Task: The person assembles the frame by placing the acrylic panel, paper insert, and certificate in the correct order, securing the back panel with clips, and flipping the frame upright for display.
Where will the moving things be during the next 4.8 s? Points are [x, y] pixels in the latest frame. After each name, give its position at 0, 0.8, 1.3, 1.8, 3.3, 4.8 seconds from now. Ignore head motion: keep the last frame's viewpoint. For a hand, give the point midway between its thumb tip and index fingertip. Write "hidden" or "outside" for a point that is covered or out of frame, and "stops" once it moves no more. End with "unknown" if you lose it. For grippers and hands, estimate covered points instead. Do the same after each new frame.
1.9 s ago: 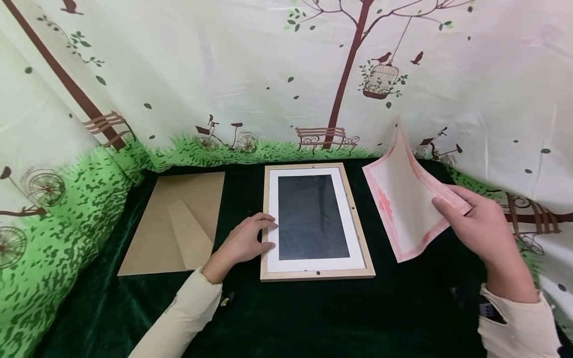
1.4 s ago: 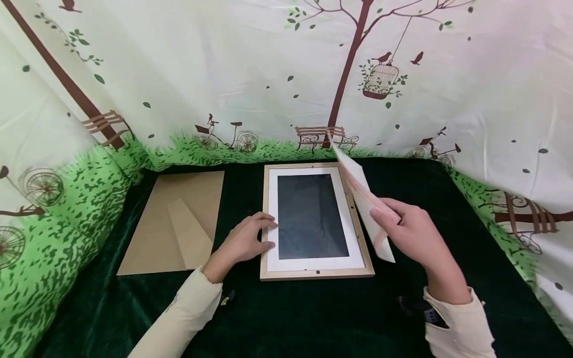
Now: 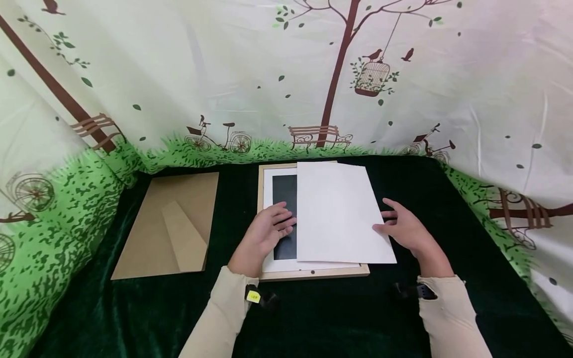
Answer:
pink-bordered certificate with white back: [339, 212] [338, 211] [317, 209] [307, 214] stops
left hand: [290, 206] [301, 215] [279, 217] [268, 221] [270, 230] [271, 235]
right hand: [384, 212] [382, 204] [366, 204] [356, 208] [353, 213] [353, 214]

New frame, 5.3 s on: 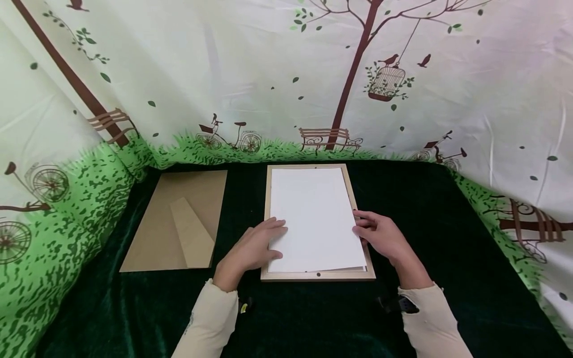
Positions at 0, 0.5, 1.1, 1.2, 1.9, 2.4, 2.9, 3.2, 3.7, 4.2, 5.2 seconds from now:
left hand: [289, 244] [293, 248] [293, 249] [292, 251] [292, 249] [290, 248] [290, 250] [261, 237] [157, 236] [144, 240] unknown
right hand: [359, 221] [350, 230] [337, 248] [337, 249] [340, 247] [351, 245] [364, 243] unknown

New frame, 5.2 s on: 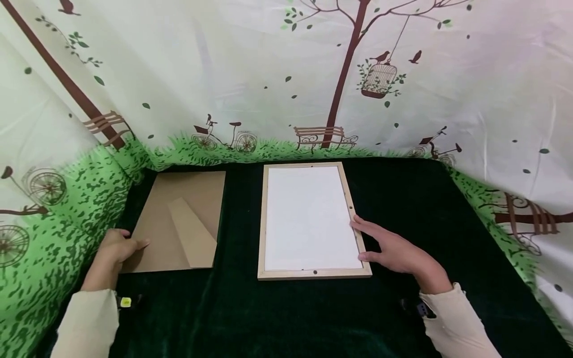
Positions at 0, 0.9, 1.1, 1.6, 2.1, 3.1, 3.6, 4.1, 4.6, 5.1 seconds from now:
brown back panel with stand: hidden [179, 219] [179, 219] [183, 221] [199, 219] [265, 209] [284, 209] [288, 210] [291, 209] [295, 212]

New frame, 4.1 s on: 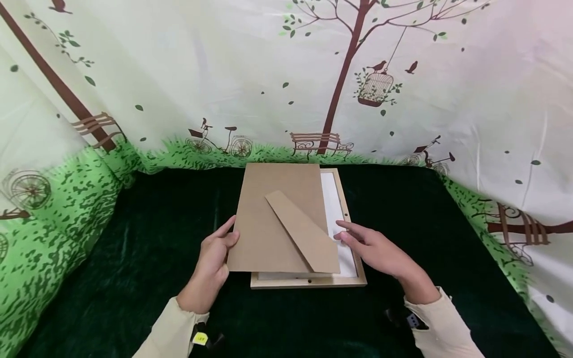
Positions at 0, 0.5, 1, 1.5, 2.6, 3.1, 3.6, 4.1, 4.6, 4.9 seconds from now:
brown back panel with stand: [283, 217] [286, 216] [290, 219] [304, 218] [304, 221] stops
left hand: [238, 225] [244, 228] [249, 228] [263, 233] [260, 237] [260, 238] [264, 244] [281, 260] [284, 265] [285, 267]
right hand: [343, 229] [336, 235] [340, 230] [358, 227] [351, 233] [350, 236] [350, 237] [347, 243] [339, 249] [339, 246]

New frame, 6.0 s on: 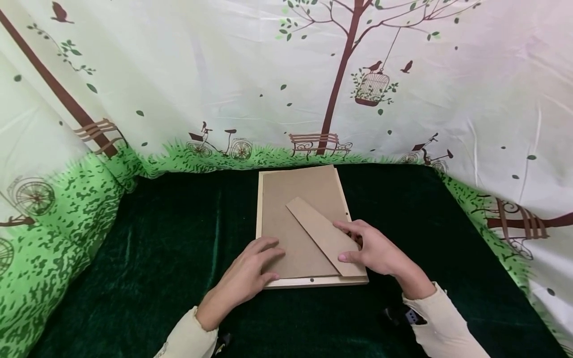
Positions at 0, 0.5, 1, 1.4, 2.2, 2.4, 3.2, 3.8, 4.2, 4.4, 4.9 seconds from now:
right hand: [341, 241] [342, 244] [341, 249] [332, 234] [318, 190] [317, 189] [311, 209] [318, 229] [317, 232] [317, 230] [319, 226]

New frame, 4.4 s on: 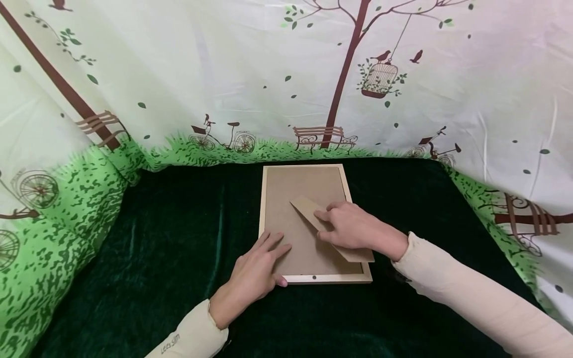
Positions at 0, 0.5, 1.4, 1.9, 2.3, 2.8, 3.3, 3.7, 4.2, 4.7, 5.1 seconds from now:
right hand: [321, 224] [323, 220] [323, 227] [313, 256] [311, 267] [314, 266] [312, 247] [317, 240] [349, 204] stops

